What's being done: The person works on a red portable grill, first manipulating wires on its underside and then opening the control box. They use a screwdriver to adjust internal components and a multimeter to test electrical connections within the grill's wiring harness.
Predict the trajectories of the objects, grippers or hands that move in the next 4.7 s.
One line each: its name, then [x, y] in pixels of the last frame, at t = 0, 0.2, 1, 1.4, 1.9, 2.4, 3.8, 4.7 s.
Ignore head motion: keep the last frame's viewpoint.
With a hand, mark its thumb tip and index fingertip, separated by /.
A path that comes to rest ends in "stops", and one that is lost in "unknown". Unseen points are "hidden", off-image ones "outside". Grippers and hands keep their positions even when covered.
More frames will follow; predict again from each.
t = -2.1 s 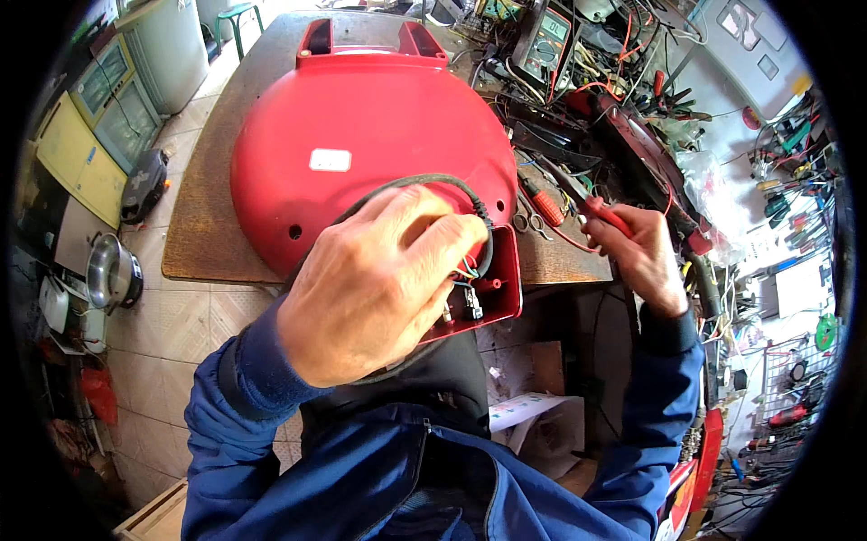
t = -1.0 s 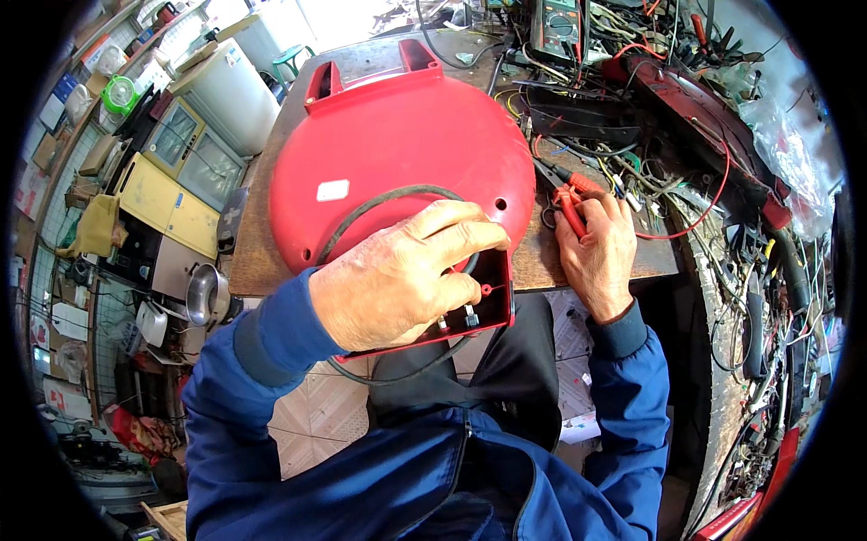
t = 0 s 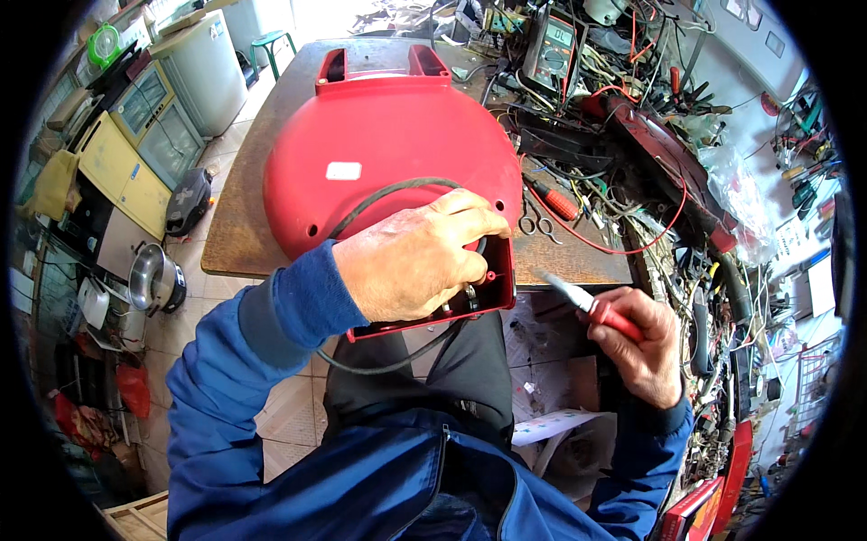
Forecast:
red-handled needle-nose pliers: [599, 311] [582, 321] [545, 298] [540, 301] [541, 309] [541, 312] [534, 292] [539, 303]
left hand: [462, 289]/[466, 279] [462, 289]/[464, 278] [468, 287]/[476, 270] [468, 284]/[471, 268] [465, 283]/[472, 270] [466, 281]/[479, 268] [458, 289]/[466, 279] [454, 263]/[477, 262]
right hand: [587, 334]/[595, 319] [590, 347]/[599, 331] [569, 323]/[586, 309] [562, 322]/[579, 305] [558, 317]/[571, 315] [559, 327]/[557, 308] [573, 303]/[577, 292] [565, 324]/[569, 310]

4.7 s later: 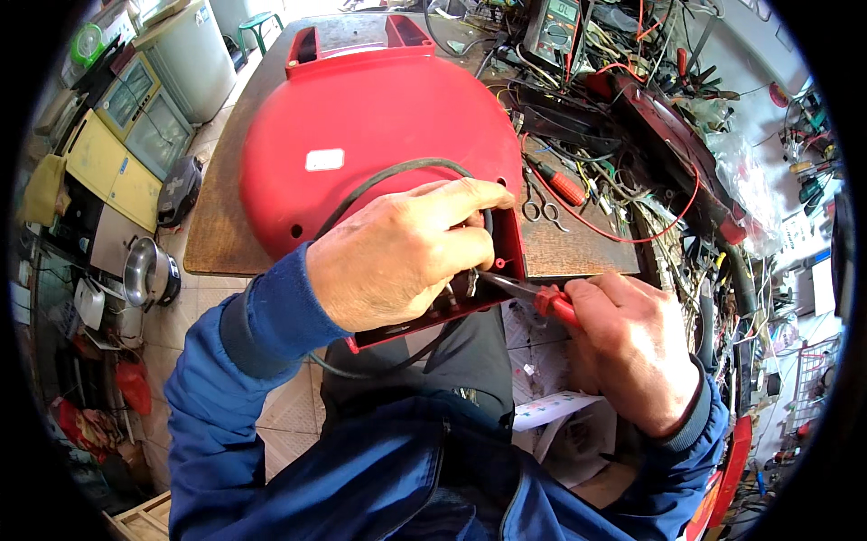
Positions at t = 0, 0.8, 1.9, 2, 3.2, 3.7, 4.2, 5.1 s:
red-handled needle-nose pliers: [547, 299] [550, 220] [542, 198] [543, 197] [538, 193] [555, 189] [547, 193] [547, 193]
black-lead multimeter probe: hidden hidden hidden hidden [714, 177] [714, 177] [691, 175] [701, 163]
grill wires with metal connectors: hidden hidden [378, 201] [376, 200] [366, 222] [370, 220] [369, 222] [391, 208]
left hand: [454, 257]/[480, 257] [461, 271]/[470, 260] [373, 191]/[383, 190] [373, 190]/[381, 190] [371, 217]/[364, 210] [379, 218]/[366, 216] [375, 219]/[362, 216] [397, 213]/[394, 204]
right hand: [575, 323]/[579, 308] [540, 228]/[560, 211] [535, 213]/[556, 193] [536, 214]/[556, 193] [527, 221]/[549, 203] [564, 210]/[584, 191] [700, 173]/[706, 174] [672, 158]/[670, 150]

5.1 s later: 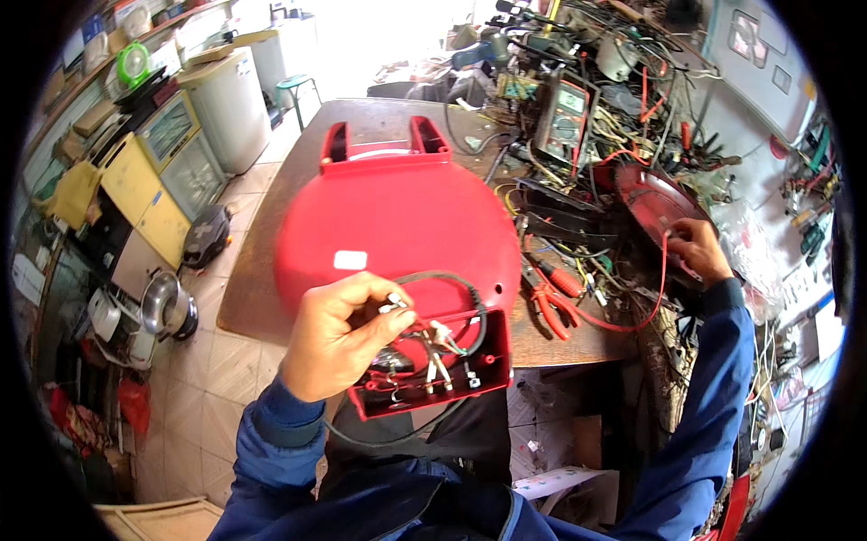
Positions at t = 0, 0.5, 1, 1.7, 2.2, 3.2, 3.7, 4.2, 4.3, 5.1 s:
red-lead multimeter probe: [673, 234] [681, 255] [554, 310] [560, 331] [559, 326] [556, 327] [587, 302] stops
black-lead multimeter probe: [692, 251] [693, 246] [569, 317] [573, 330] [574, 324] [581, 343] [606, 317] [613, 318] [616, 319] [614, 311]
grill wires with metal connectors: [404, 310] [404, 306] [416, 304] [425, 354] [436, 371] [437, 368] [438, 364] [447, 364] [451, 361] [458, 363]
left hand: [408, 315]/[406, 307] [410, 310]/[416, 301] [420, 310]/[433, 298] [404, 370]/[425, 349] [415, 384]/[443, 377] [425, 370]/[441, 361] [427, 367]/[442, 355] [433, 367]/[443, 354] stops
right hand: [670, 243]/[670, 234] [690, 230]/[664, 249] [534, 312]/[539, 308] [534, 328]/[537, 319] [536, 327]/[538, 322] [548, 318]/[541, 316] [581, 291]/[574, 287] [590, 294]/[581, 290] [593, 292]/[584, 289] [602, 290]/[592, 286]

